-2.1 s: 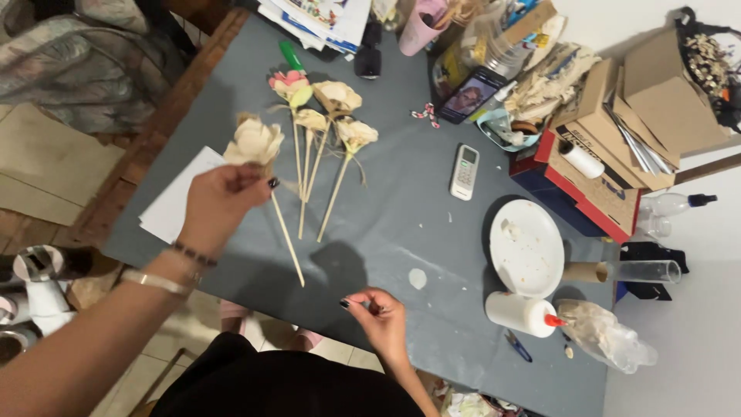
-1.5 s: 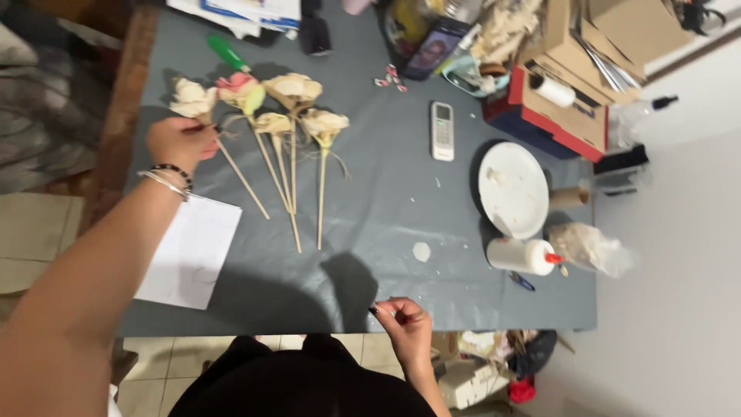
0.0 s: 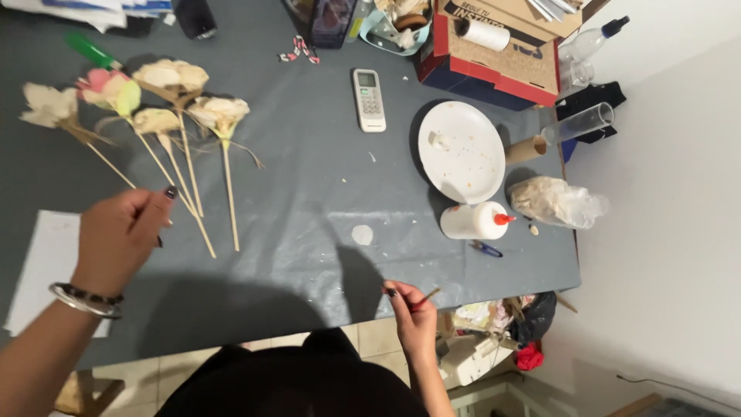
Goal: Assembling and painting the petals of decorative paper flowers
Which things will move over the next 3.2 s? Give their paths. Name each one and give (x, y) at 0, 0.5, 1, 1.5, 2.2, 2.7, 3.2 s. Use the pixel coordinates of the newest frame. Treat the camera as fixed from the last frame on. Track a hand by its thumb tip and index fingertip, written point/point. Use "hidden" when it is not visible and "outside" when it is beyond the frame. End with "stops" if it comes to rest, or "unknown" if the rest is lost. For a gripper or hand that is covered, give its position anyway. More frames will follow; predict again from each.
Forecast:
red paintbrush: (425, 298) (465, 271) (434, 238) (423, 237) (448, 227) (433, 223) (451, 210)
small translucent white disc: (362, 234) (362, 234) (356, 232) (401, 249) (414, 114) (387, 42) hidden
left hand: (166, 191)/(165, 224) (388, 260)/(391, 252) (355, 238)/(349, 220) (396, 249)/(395, 244) (401, 121)/(408, 121) (379, 46)/(376, 43) unknown
right hand: (394, 291)/(389, 283) (439, 268)/(434, 264) (440, 268)/(438, 251) (445, 261)/(436, 251) (469, 245)/(456, 237) (453, 236)/(441, 231) (457, 228)/(444, 225)

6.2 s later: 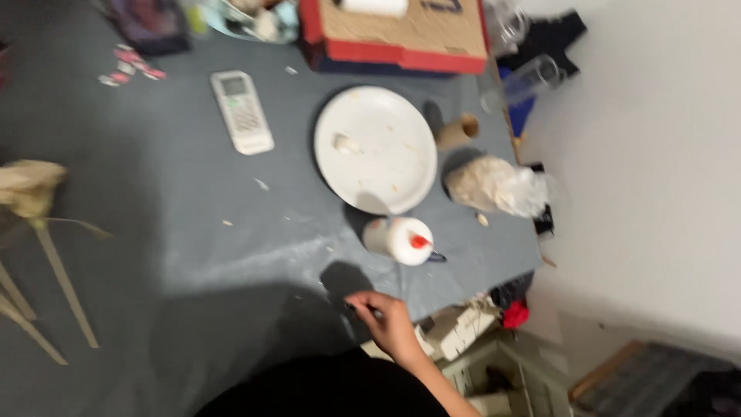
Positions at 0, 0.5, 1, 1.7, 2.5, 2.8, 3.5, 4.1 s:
small white tape roll: (346, 144) (346, 144) (356, 132) (459, 72) (405, 170) (367, 103) hidden hidden
right hand: (354, 306)/(352, 306) (432, 288)/(442, 297) (456, 279)/(451, 279) (505, 212)/(496, 217) (447, 157)/(423, 148) (381, 101)/(386, 90) outside outside

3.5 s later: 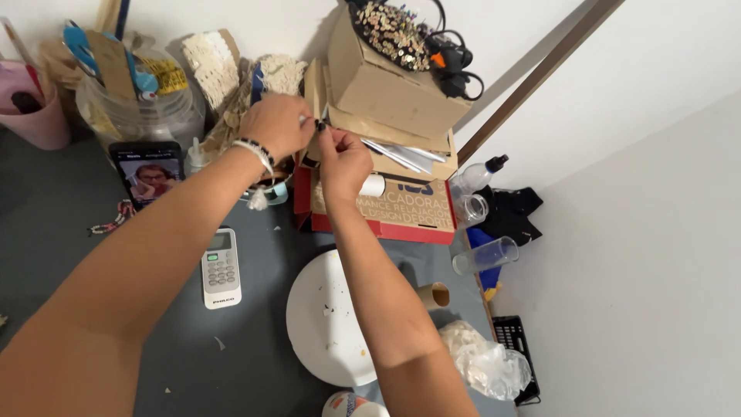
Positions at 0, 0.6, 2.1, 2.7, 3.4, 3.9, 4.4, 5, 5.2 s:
clear plastic bag of pale seeds: (486, 361) (486, 361) (470, 358) (475, 342) (483, 345) stops
left hand: (314, 126)/(312, 122) (327, 133)/(311, 139) unknown
right hand: (322, 132)/(324, 137) (360, 158)/(374, 168) (473, 383)/(503, 349) (480, 369)/(505, 347) outside outside stops

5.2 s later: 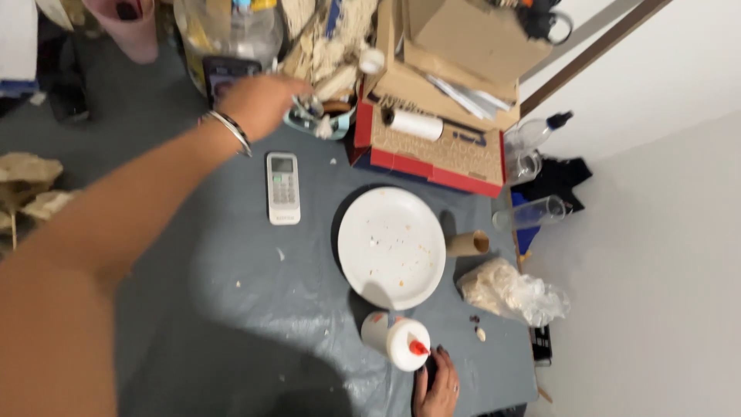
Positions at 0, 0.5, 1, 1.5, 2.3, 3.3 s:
white glue bottle with red cap: (397, 341) (397, 341) (397, 341) (398, 340) (414, 373) outside
left hand: (284, 104)/(306, 100) (224, 237)/(199, 235) (325, 382)/(337, 339) (319, 365)/(301, 309) (314, 383)/(309, 342) (353, 414)/(353, 380)
right hand: (425, 367)/(435, 351) (420, 366)/(430, 350) (421, 375)/(430, 354) (372, 359)/(411, 316) (389, 376)/(421, 343) (356, 416)/(360, 396)

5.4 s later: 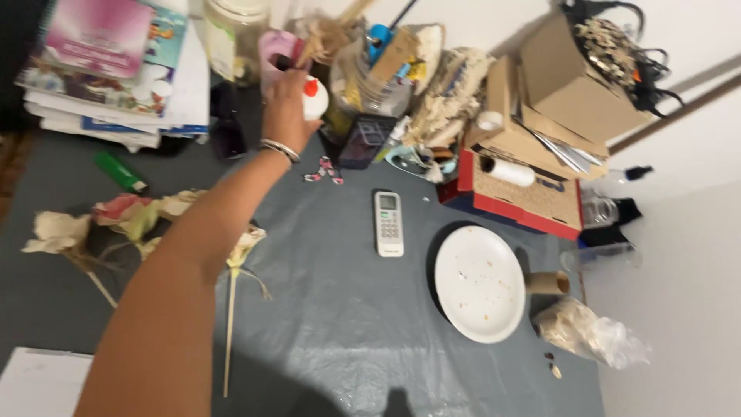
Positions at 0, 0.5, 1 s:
white glue bottle with red cap: (310, 100) (312, 95) (316, 135)
left hand: (324, 127)/(308, 76) (311, 122)/(308, 69) (355, 407)/outside

